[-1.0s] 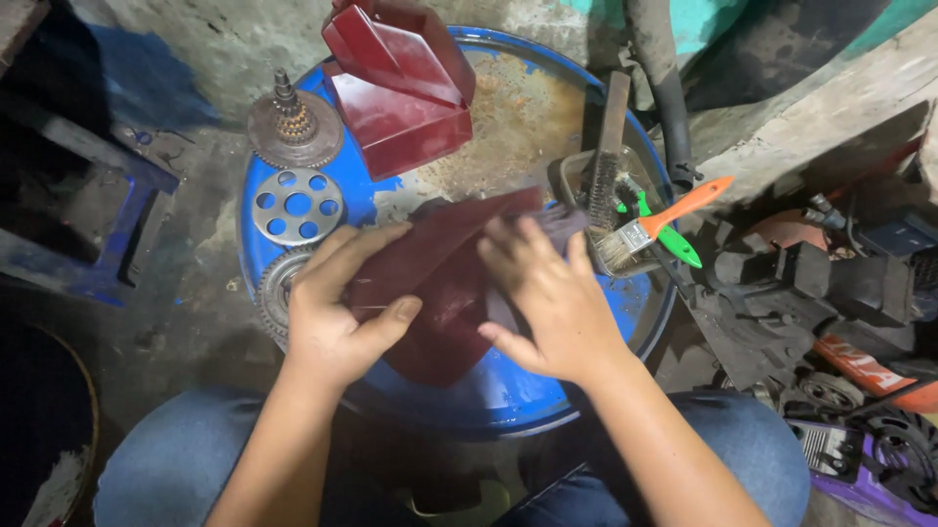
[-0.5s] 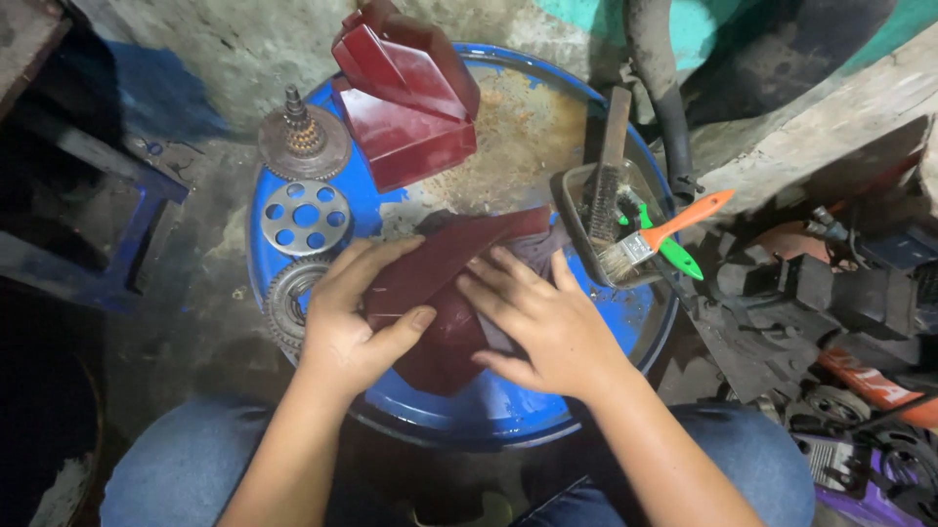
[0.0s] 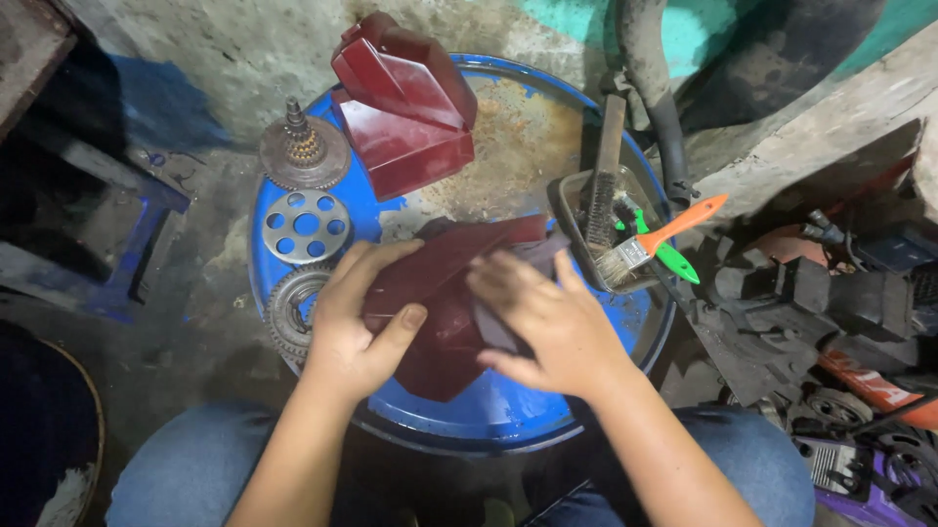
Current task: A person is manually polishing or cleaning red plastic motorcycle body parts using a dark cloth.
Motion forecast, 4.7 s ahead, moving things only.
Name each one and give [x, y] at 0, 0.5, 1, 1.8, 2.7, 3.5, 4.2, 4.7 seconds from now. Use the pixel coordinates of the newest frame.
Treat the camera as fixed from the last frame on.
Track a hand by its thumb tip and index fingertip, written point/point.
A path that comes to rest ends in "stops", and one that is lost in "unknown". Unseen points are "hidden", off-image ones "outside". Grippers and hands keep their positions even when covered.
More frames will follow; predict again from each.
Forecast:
dark red plastic motorcycle cover: [444, 302] [452, 295] [461, 292] [420, 272] [394, 302] [443, 307] [455, 309] [456, 311]
dark gray-purple cloth: [522, 290] [527, 291] [535, 292] [519, 311] [534, 298] [520, 295] [510, 300] [507, 300]
left hand: [423, 296]/[417, 241] [431, 292]/[392, 232] [441, 270]/[407, 224] [384, 258]/[340, 205] [387, 280]/[333, 219] [480, 233]/[435, 262] [495, 245]/[449, 259] [495, 247]/[449, 251]
right hand: [471, 360]/[471, 288] [500, 329]/[497, 270] [499, 329]/[500, 264] [534, 307]/[552, 294] [568, 270]/[572, 267] [528, 283]/[517, 271] [505, 306]/[507, 284] [491, 300]/[500, 287]

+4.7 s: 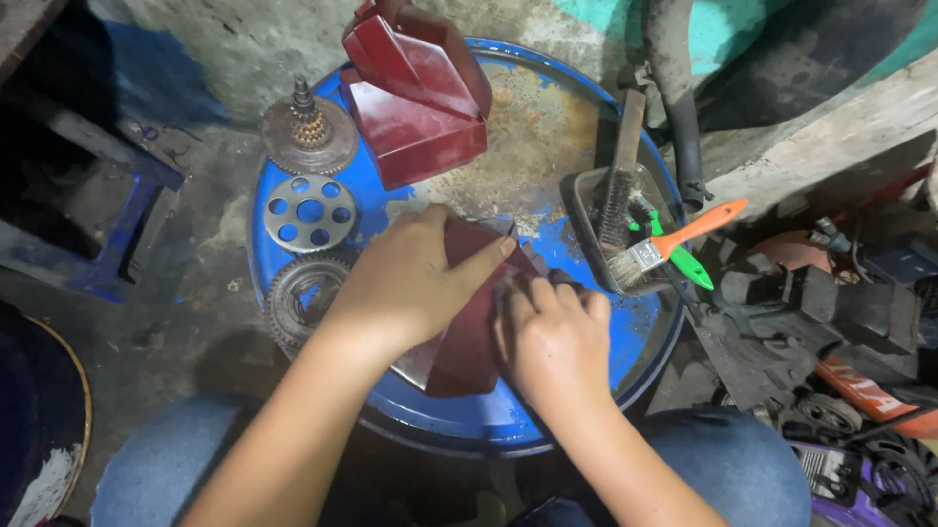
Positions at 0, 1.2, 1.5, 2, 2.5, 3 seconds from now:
right hand: [499, 296]/[509, 283] [523, 298]/[529, 293] [483, 304]/[494, 312] [491, 303]/[497, 303] [507, 302]/[505, 275] [519, 310]/[521, 277]

